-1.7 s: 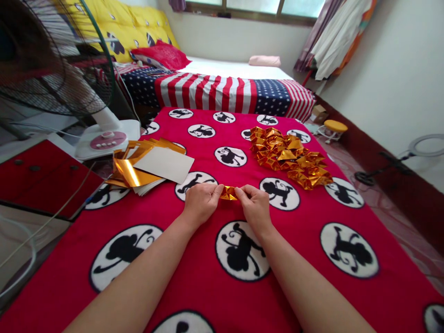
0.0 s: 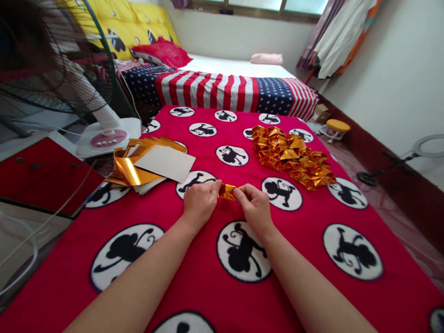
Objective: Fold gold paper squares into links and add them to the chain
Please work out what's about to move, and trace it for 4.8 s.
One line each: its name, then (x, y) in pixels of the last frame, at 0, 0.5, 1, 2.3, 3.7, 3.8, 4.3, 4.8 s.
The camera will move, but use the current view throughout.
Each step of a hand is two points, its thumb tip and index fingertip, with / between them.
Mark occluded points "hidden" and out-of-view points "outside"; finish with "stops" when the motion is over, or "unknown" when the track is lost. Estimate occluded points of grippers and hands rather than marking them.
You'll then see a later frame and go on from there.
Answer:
left hand: (220, 181)/(217, 194) (223, 182)/(218, 201) (222, 182)/(216, 199) (220, 180)/(214, 198) (221, 186)/(222, 187) (221, 186)/(222, 187) (222, 185)/(225, 184) (223, 185)/(222, 189)

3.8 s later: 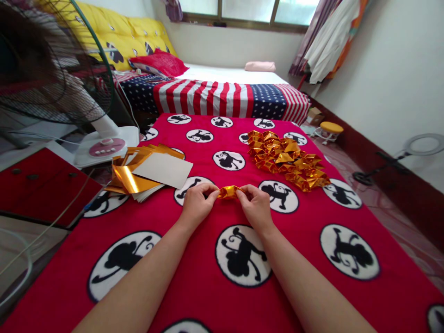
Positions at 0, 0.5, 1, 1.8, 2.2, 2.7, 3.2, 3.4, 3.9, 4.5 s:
folded gold paper link: (228, 191) (229, 192) (228, 192) (227, 194) (228, 195) (228, 193) (228, 192) (227, 192) (226, 191) (230, 183)
left hand: (219, 191)/(220, 192) (220, 190)/(222, 188) (220, 189)/(220, 194) (222, 189)/(215, 202) (221, 189)/(215, 202) (220, 187)/(215, 201) (219, 186)/(217, 200) (217, 184)/(217, 197) (216, 184)/(216, 197) (217, 185)/(215, 193)

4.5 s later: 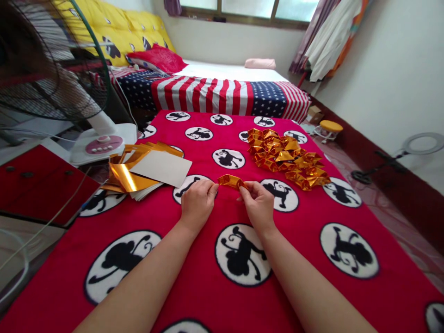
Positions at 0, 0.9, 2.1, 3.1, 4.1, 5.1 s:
folded gold paper link: (230, 181) (231, 187) (287, 155) stops
gold paper sheet with white back: (161, 168) (161, 168) (161, 168) (199, 159) (225, 173) (228, 189)
left hand: (216, 184)/(215, 192) (217, 188)/(217, 189) (213, 185)/(214, 184) (183, 163)/(191, 166) (211, 185)/(209, 170) (211, 187)/(226, 185)
right hand: (240, 186)/(239, 186) (245, 188)/(241, 190) (276, 174)/(276, 167) (247, 181)/(244, 175) (241, 182)/(234, 176) (239, 178)/(236, 179)

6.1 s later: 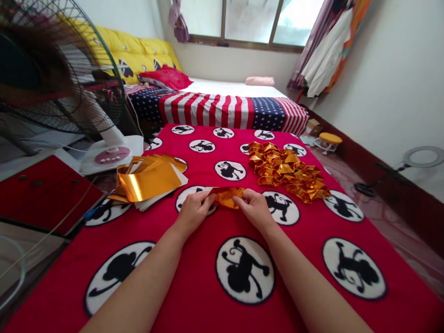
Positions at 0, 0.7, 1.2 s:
left hand: (216, 196)/(218, 203) (216, 197)/(220, 197) (211, 191)/(211, 191)

